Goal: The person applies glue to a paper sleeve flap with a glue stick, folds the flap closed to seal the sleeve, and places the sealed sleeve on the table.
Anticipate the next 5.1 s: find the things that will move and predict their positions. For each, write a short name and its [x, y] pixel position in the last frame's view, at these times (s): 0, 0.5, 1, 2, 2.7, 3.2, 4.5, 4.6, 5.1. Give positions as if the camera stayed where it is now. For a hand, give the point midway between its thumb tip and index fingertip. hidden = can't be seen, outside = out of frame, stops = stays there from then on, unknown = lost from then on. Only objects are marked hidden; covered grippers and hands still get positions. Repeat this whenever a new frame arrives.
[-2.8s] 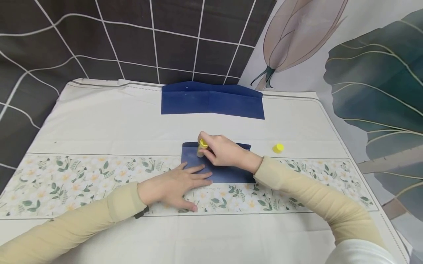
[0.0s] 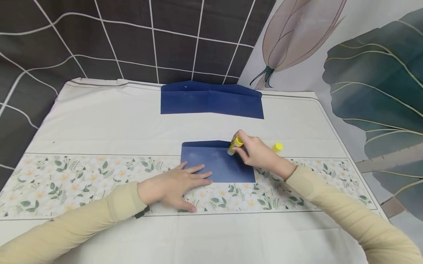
yellow glue stick: [235, 146] [214, 147] [193, 146] [196, 147] [216, 148] [220, 149] [229, 152] [230, 153] [236, 145]
right hand: [235, 145] [213, 146] [192, 147] [195, 147] [216, 146] [219, 149] [230, 152] [231, 153] [242, 144]

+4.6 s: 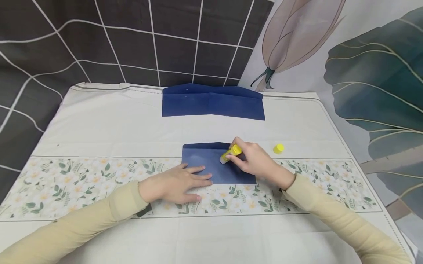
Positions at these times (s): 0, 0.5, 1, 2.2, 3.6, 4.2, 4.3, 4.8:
yellow glue stick: [230, 154] [236, 147] [234, 127] [227, 141] [228, 144] [228, 144] stops
left hand: [210, 191] [211, 189] [214, 162] [216, 162] [228, 174] unknown
right hand: [231, 154] [242, 146] [241, 127] [231, 139] [234, 143] [235, 144] stops

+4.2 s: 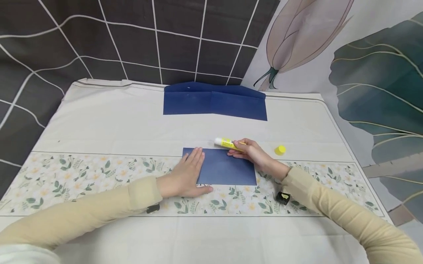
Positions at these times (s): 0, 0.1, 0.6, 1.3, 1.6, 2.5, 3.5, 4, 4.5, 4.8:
yellow glue stick: [229, 144] [231, 144] [232, 144] [231, 145] [231, 144] [232, 144] [232, 145] [234, 144] [239, 142] [242, 139]
right hand: [236, 144] [237, 144] [239, 144] [238, 144] [238, 144] [239, 144] [238, 144] [241, 143] [247, 140] [249, 139]

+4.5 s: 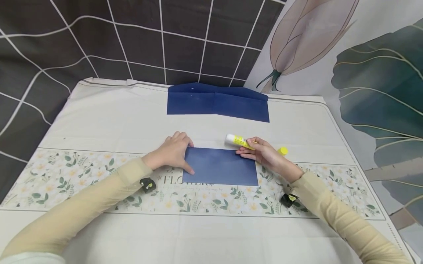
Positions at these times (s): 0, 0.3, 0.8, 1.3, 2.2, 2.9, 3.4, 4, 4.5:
yellow glue stick: [241, 142] [244, 140] [245, 140] [250, 137] [265, 138] [269, 141] [269, 143] [268, 144] [265, 144]
blue paper envelope: [221, 166] [221, 165] [219, 163] [215, 157] [163, 146] [131, 142] [126, 143] [127, 143] [129, 142]
left hand: [196, 160] [195, 158] [192, 151] [189, 140] [131, 130] [97, 130] [92, 133] [96, 132] [130, 110]
right hand: [249, 141] [252, 140] [254, 140] [259, 139] [277, 141] [281, 145] [280, 146] [279, 148] [276, 147]

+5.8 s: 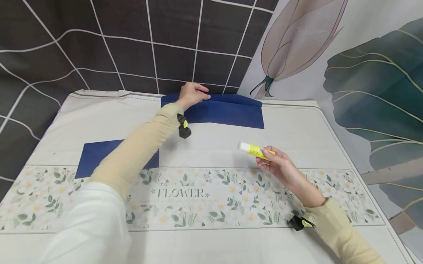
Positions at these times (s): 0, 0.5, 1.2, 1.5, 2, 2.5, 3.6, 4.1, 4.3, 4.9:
yellow glue stick: [256, 151] [253, 152] [253, 153] [252, 152] [253, 153] [253, 153] [256, 153] [255, 158] [255, 159] [252, 159]
blue paper envelope: [236, 113] [236, 113] [236, 113] [236, 112] [236, 113] [238, 111] [222, 134] [214, 161] [211, 172] [211, 178]
left hand: [211, 93] [218, 95] [219, 96] [219, 96] [220, 94] [221, 91] [202, 108] [191, 132] [188, 143] [187, 153]
right hand: [265, 153] [262, 154] [261, 156] [261, 156] [261, 156] [262, 156] [266, 155] [265, 161] [264, 162] [261, 162]

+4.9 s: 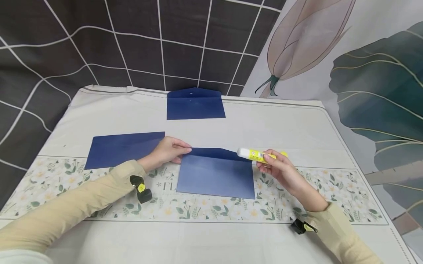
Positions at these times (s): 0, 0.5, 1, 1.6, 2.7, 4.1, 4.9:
yellow glue stick: [256, 155] [257, 155] [258, 155] [259, 154] [257, 157] [235, 157] [215, 156]
left hand: [193, 149] [191, 149] [197, 148] [206, 199] [202, 203] [202, 202] unknown
right hand: [265, 159] [266, 158] [267, 158] [265, 155] [259, 157] [234, 158] [214, 158]

